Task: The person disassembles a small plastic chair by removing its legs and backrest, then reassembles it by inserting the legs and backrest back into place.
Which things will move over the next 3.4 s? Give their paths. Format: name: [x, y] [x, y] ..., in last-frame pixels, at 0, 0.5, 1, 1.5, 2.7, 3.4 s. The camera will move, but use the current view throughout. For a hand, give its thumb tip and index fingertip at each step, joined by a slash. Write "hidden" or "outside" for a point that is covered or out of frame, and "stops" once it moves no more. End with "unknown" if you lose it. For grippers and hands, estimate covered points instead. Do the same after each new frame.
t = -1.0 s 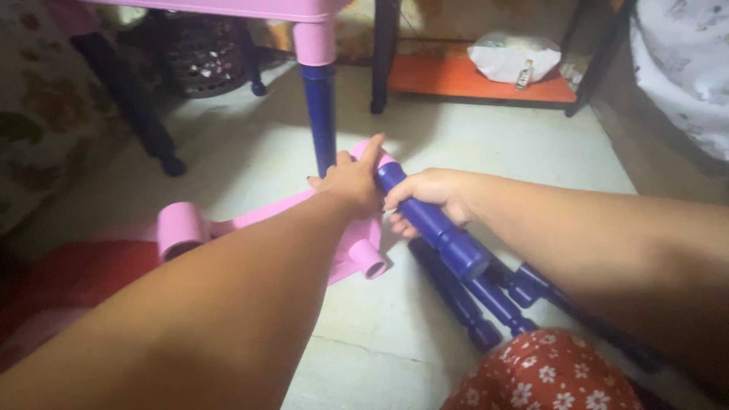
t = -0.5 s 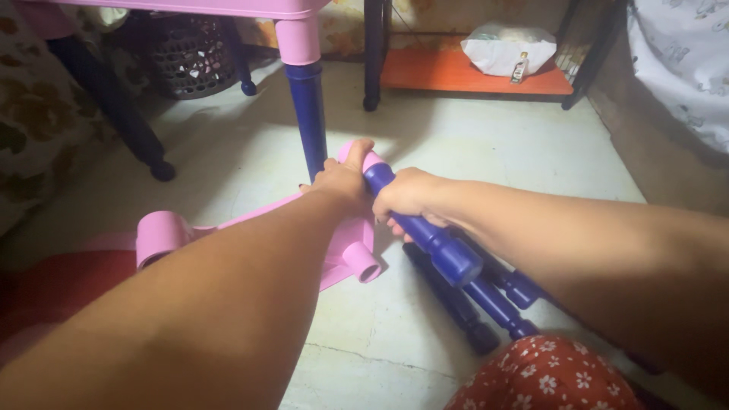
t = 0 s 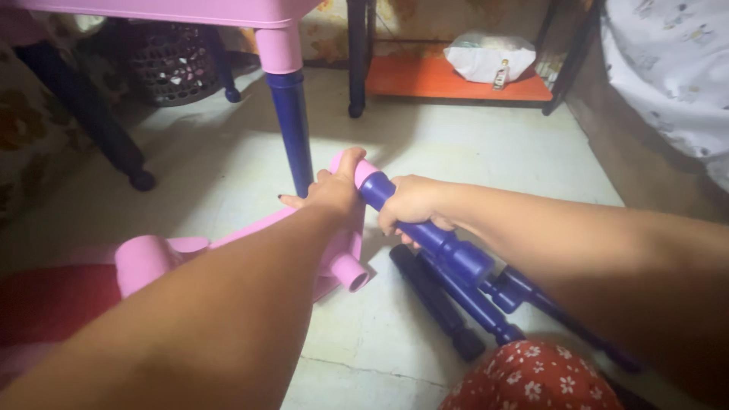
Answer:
pink plastic chair seat: [333, 246] [330, 250] [330, 251] [328, 249] [323, 252] [304, 256]
blue plastic chair leg: [426, 232] [417, 229] [418, 237] [415, 236] [487, 267] [489, 276]
left hand: [355, 200]/[360, 154] [367, 212]/[361, 152] [361, 204]/[357, 155] [361, 209]/[357, 154] [338, 192]/[348, 147] [290, 238]/[278, 214]
right hand: [384, 231]/[387, 220] [372, 211]/[373, 215] [376, 229]/[381, 222] [375, 229]/[377, 226] [475, 280]/[486, 264] [474, 286]/[485, 256]

